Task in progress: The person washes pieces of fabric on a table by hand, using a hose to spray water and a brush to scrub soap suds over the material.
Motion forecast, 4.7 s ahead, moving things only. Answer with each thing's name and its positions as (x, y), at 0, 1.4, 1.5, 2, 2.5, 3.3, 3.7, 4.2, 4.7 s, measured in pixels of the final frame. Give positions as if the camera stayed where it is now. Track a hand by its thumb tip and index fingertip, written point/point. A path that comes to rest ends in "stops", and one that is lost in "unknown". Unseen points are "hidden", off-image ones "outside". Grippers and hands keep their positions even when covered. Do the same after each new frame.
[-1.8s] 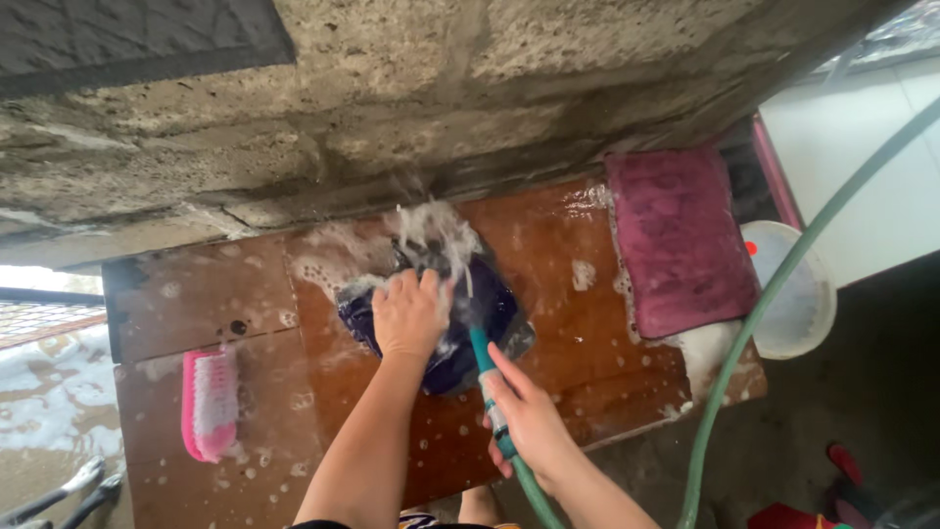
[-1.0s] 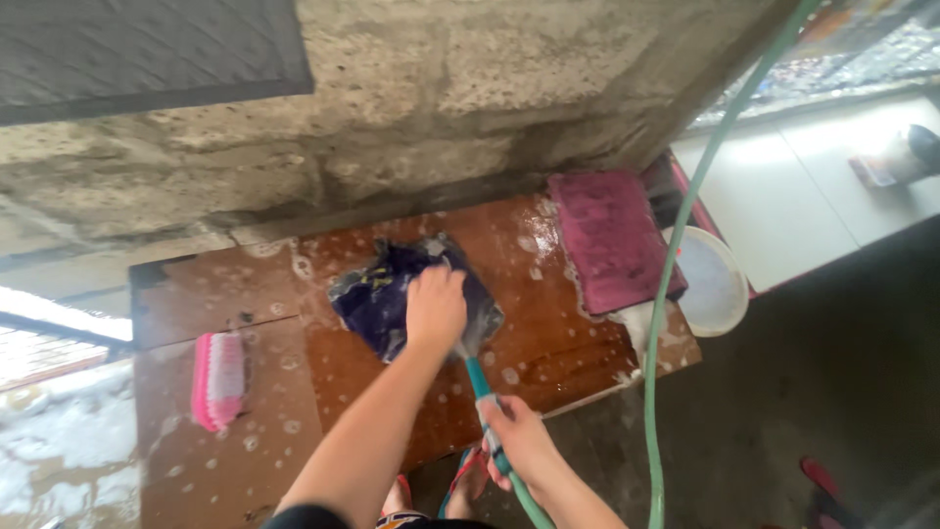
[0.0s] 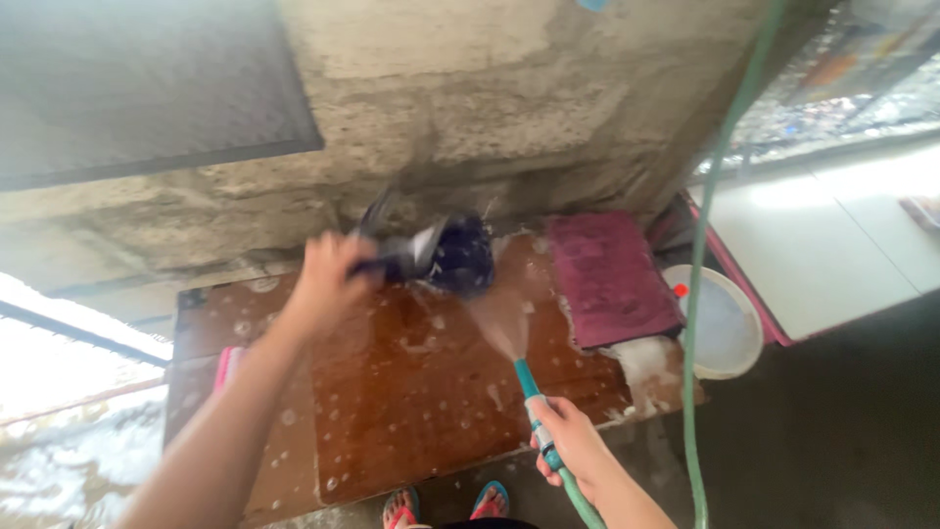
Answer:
navy chevron mat with gray backing: (433, 256) (390, 332) (390, 330) (395, 329) (530, 229) (438, 320) (443, 328) (430, 318) (430, 318)
green hose with teal spray nozzle: (539, 414) (514, 424) (523, 425) (583, 407) (616, 382) (488, 392) (444, 407) (511, 340) (494, 339)
left hand: (374, 281)/(373, 257) (502, 354)/(499, 335) (509, 338)/(498, 318) (488, 296)/(467, 300) (477, 205)/(474, 203) (396, 384)/(392, 364) (353, 306)/(338, 307) (335, 295)/(320, 289) (367, 385)/(349, 354)
right hand: (537, 401)/(531, 409) (512, 412)/(511, 419) (521, 413)/(520, 421) (583, 397)/(575, 404) (617, 370)/(598, 360) (479, 378)/(484, 363) (439, 418)/(450, 387) (503, 354)/(510, 318) (488, 343)/(497, 315)

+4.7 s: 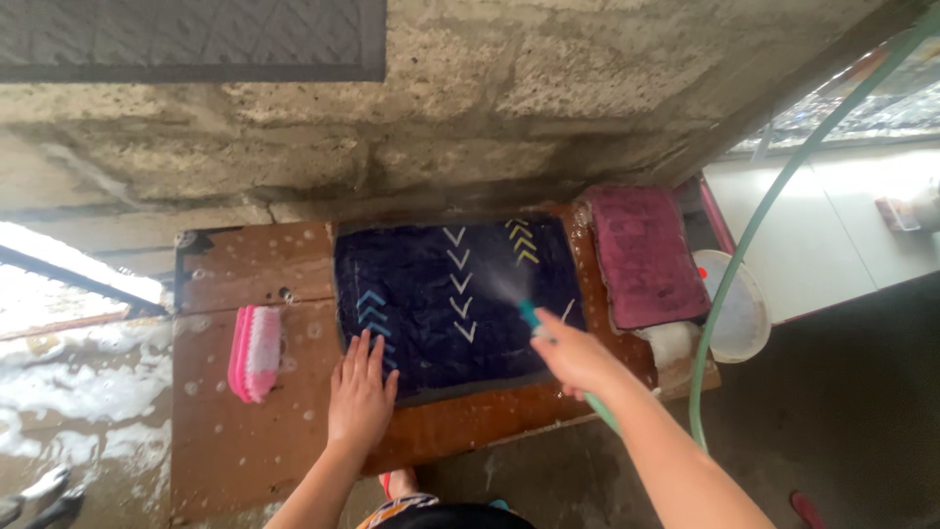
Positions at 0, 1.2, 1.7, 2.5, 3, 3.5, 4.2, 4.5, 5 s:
green hose with teal spray nozzle: (546, 335) (483, 454) (388, 449) (391, 404) (379, 371) (397, 365) (466, 367) (498, 370) (505, 384)
left hand: (395, 370)/(377, 335) (469, 431)/(481, 435) (388, 428)/(355, 403) (395, 387)/(378, 358) (378, 360)/(365, 332) (399, 340)/(386, 319) (469, 353)/(457, 326) (504, 355)/(492, 326) (510, 369)/(493, 341)
right hand: (543, 340)/(548, 307) (485, 473)/(492, 439) (391, 362)/(391, 319) (381, 331)/(387, 287) (374, 321)/(359, 270) (397, 272)/(401, 235) (484, 280)/(490, 243) (512, 274)/(516, 240) (541, 311)/(557, 272)

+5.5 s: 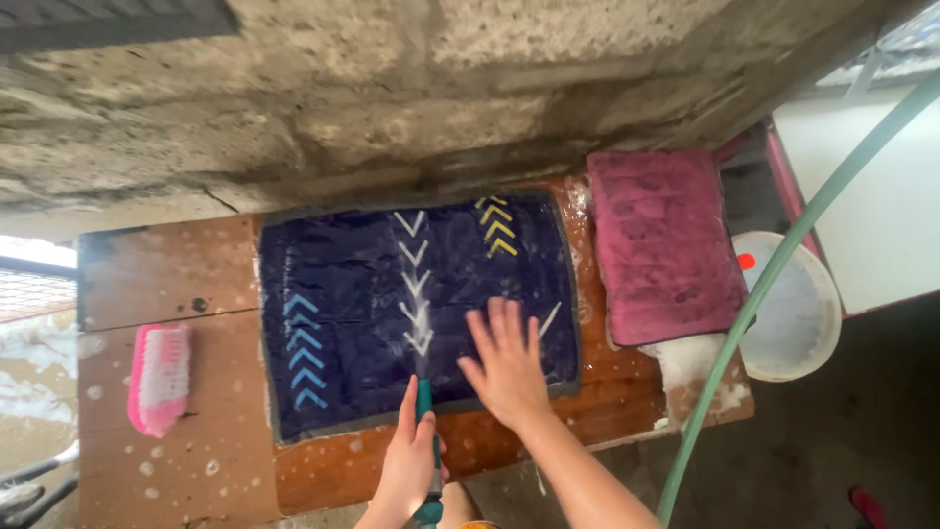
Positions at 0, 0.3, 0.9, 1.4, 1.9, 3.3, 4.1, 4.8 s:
navy chevron mat with gray backing: (417, 313) (412, 309) (330, 319) (330, 319) (348, 314) (330, 311) (339, 302) (317, 310)
green hose with teal spray nozzle: (426, 438) (345, 443) (271, 460) (286, 419) (284, 362) (341, 410) (291, 451) (251, 400)
left hand: (428, 417)/(412, 378) (343, 415)/(325, 380) (267, 436)/(256, 390) (281, 397)/(277, 355) (276, 333)/(270, 296) (340, 383)/(334, 347) (281, 422)/(268, 383) (242, 374)/(233, 332)
right hand: (467, 360)/(482, 311) (525, 318)/(554, 291) (278, 387)/(261, 339) (281, 331)/(280, 292) (271, 291)/(289, 282) (358, 319)/(368, 319) (296, 363)/(299, 343) (247, 332)/(246, 273)

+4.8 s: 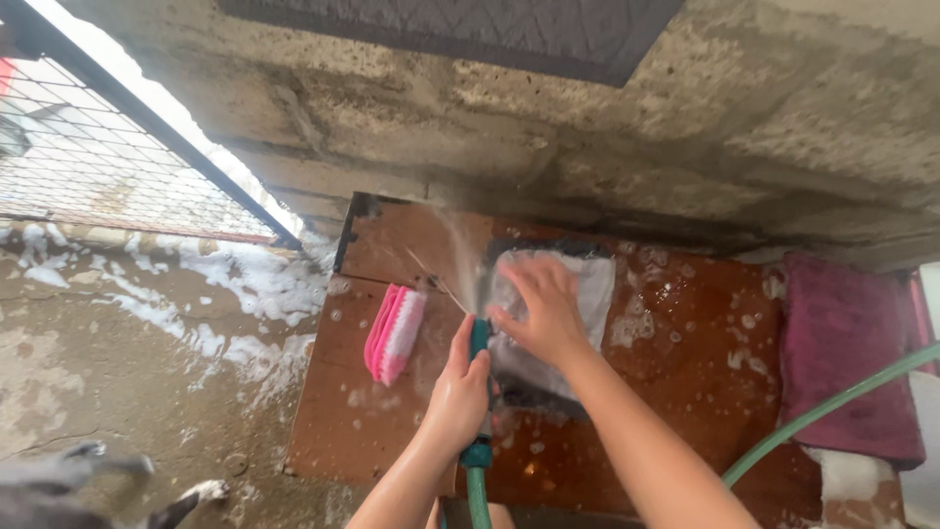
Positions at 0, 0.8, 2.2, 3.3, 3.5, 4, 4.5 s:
navy chevron mat with gray backing: (546, 323) (539, 335) (529, 365) stops
green hose with teal spray nozzle: (479, 382) (522, 366) (482, 445) (488, 431) (510, 430) (519, 420) (519, 429)
left hand: (485, 358)/(469, 317) (532, 336)/(521, 301) (488, 414)/(474, 369) (495, 402)/(481, 360) (522, 398)/(509, 363) (529, 394)/(515, 363) (526, 398)/(515, 369)
right hand: (486, 322)/(496, 272) (525, 293)/(546, 251) (526, 426)/(520, 396) (499, 361)/(509, 310) (528, 372)/(541, 321) (526, 381)/(537, 324) (552, 343)/(564, 311)

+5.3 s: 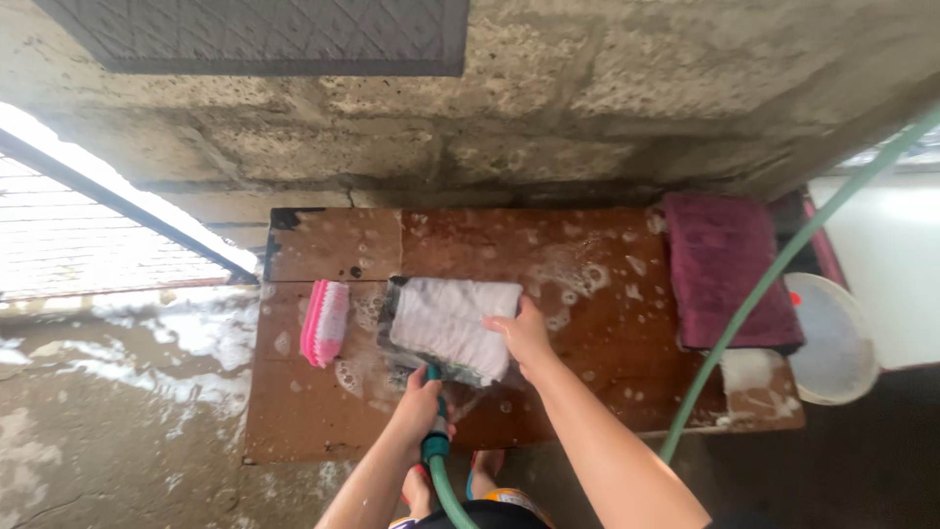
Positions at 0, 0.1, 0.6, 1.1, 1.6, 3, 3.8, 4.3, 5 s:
navy chevron mat with gray backing: (448, 329) (470, 321) (536, 311) (537, 305) (537, 305) (529, 303) (534, 307) (539, 296) (539, 296)
green hose with teal spray nozzle: (436, 406) (442, 403) (466, 393) (504, 389) (502, 390) (538, 406) (562, 369) (573, 368) (596, 368)
left hand: (439, 387)/(427, 364) (444, 380)/(434, 358) (483, 371)/(466, 346) (517, 366)/(505, 348) (509, 365)/(499, 351) (509, 364)/(504, 346) (518, 366)/(519, 350) (575, 297)/(581, 272) (564, 295)/(578, 276)
right hand: (487, 321)/(496, 301) (500, 312)/(515, 284) (491, 340)/(499, 318) (507, 316)/(506, 287) (508, 323)/(504, 289) (535, 433)/(549, 397) (545, 380)/(564, 361) (564, 380)/(580, 361) (596, 388)/(606, 368)

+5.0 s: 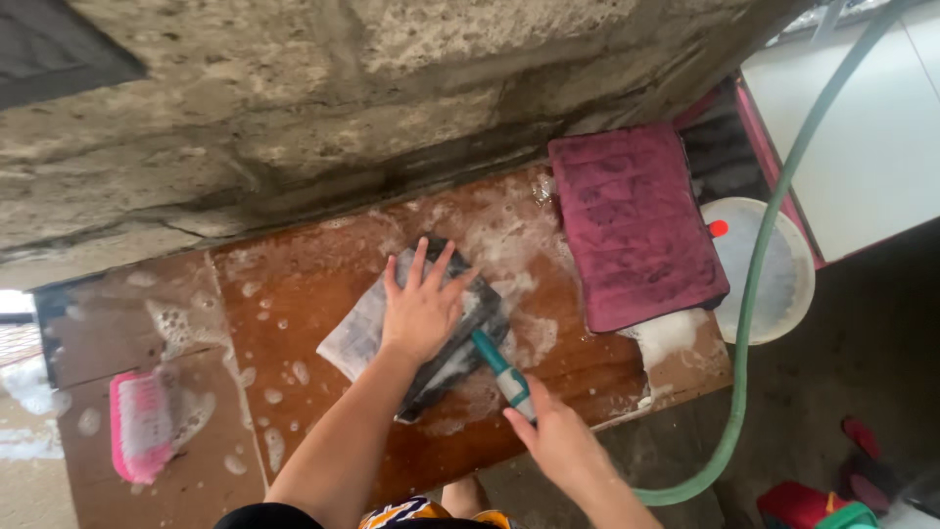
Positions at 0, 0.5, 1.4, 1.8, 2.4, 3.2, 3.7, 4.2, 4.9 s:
navy chevron mat with gray backing: (416, 326) (416, 326) (416, 326) (411, 309) (382, 346) (396, 343) stops
green hose with teal spray nozzle: (510, 382) (507, 382) (475, 437) (444, 432) (421, 424) (434, 449) (464, 434) (490, 400) (487, 400)
left hand: (458, 302)/(471, 273) (480, 320)/(495, 295) (438, 371)/(403, 314) (402, 328)/(390, 323) (375, 388)/(371, 367) (420, 367)/(422, 322) (457, 339)/(466, 307) (447, 349)/(449, 308) (481, 310)/(471, 276)
right hand: (511, 410)/(523, 377) (506, 408)/(524, 373) (470, 467)/(493, 452) (440, 467)/(469, 416) (416, 452)/(437, 397) (430, 474)/(454, 435) (459, 459)/(482, 427) (488, 426)/(509, 397) (482, 424)/(504, 392)

